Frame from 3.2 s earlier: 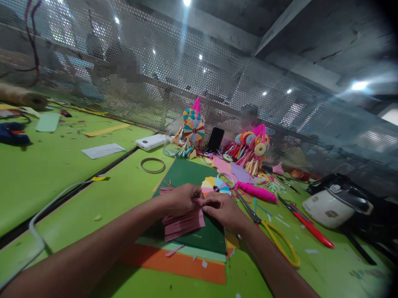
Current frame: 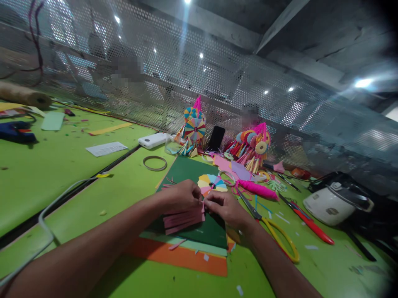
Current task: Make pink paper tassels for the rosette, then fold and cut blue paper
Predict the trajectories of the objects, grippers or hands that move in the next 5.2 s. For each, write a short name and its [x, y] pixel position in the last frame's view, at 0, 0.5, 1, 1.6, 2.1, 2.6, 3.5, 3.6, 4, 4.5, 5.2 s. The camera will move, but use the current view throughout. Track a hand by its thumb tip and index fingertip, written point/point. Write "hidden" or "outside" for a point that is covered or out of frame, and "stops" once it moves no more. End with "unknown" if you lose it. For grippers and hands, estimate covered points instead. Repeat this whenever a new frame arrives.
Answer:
pink fringed paper: [185, 218] [186, 215] [187, 215] [187, 202] [186, 200] [183, 212] [183, 212] [184, 212] [185, 212] [185, 215] [186, 210]
left hand: [199, 205]/[197, 207] [199, 204]/[197, 206] [195, 207]/[198, 209] [198, 193]/[195, 196] [201, 194]/[196, 194] [203, 208]/[198, 207] [201, 200]/[196, 202] [201, 201]/[196, 203] [199, 205]/[197, 204] [196, 201]/[198, 203] [198, 201]/[199, 202]
right hand: [204, 203]/[205, 209] [203, 201]/[206, 207] [204, 206]/[202, 209] [206, 189]/[206, 193] [206, 198]/[205, 208] [206, 196]/[205, 199] [203, 205]/[198, 208] [203, 205]/[199, 207] [205, 206]/[197, 203] [204, 202]/[202, 206] [206, 203]/[203, 209]

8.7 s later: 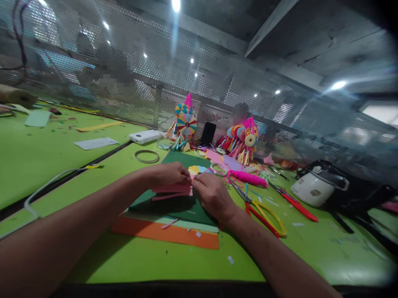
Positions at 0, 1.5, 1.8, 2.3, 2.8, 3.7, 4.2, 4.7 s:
pink fringed paper: [175, 190] [176, 191] [176, 192] [177, 192] [175, 189] [178, 191] [179, 190] [185, 192]
left hand: [191, 183]/[186, 188] [188, 184]/[184, 191] [184, 186]/[185, 191] [183, 187]/[184, 192] [187, 186]/[184, 189] [192, 185]/[187, 190] [186, 186]/[190, 191] [187, 191]/[189, 192]

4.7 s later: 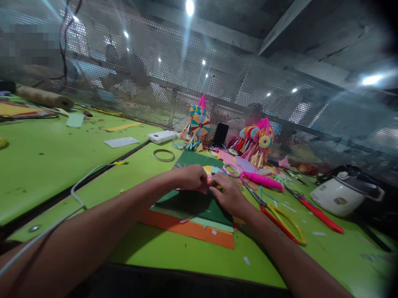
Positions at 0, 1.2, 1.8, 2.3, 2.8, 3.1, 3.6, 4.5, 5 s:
pink fringed paper: [200, 190] [190, 188] [190, 188] [192, 191] [192, 191] [193, 192] [203, 183] [208, 184] [200, 185]
left hand: [202, 189]/[204, 191] [201, 187]/[204, 189] [204, 185]/[203, 188] [202, 185]/[204, 189] [204, 187]/[206, 189] [206, 189]/[207, 191] [208, 185]/[209, 176] [204, 187]/[205, 191] [209, 181]/[201, 186]
right hand: [211, 188]/[211, 191] [210, 187]/[205, 188] [212, 186]/[208, 192] [212, 182]/[211, 186] [209, 186]/[209, 184] [211, 183]/[205, 180] [213, 185]/[205, 186] [214, 186]/[209, 191] [213, 185]/[210, 189]

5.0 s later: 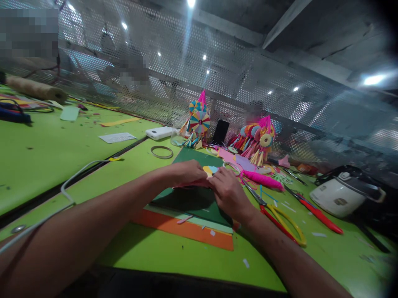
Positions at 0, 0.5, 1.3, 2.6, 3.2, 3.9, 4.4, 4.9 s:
pink fringed paper: [199, 184] [198, 182] [201, 184] [193, 185] [185, 182] stops
left hand: [208, 180]/[199, 185] [207, 182]/[203, 185] [208, 184]/[204, 188] [207, 186]/[200, 189] [202, 180]/[195, 183] [202, 180]/[195, 186] [200, 180]/[195, 186] [198, 181]/[195, 186]
right hand: [212, 185]/[209, 188] [212, 181]/[206, 180] [211, 182]/[210, 189] [245, 164]/[244, 169] [241, 218]/[235, 217] [236, 187]/[236, 192] [234, 188]/[233, 192] [239, 187]/[232, 190]

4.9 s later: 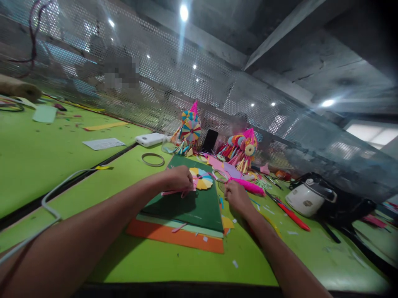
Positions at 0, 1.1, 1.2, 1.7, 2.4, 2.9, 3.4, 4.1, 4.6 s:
narrow blue paper strip: [221, 203] [222, 204] [224, 204] [217, 201] [194, 185] [196, 188] [196, 190] [196, 193] [195, 195]
right hand: [228, 194]/[222, 197] [224, 205]/[227, 208] [227, 205]/[228, 210] [220, 198]/[218, 201] [194, 190]/[197, 187] [197, 193]/[202, 186] [196, 193]/[200, 185] [201, 185]/[201, 187] [203, 194]/[195, 191]

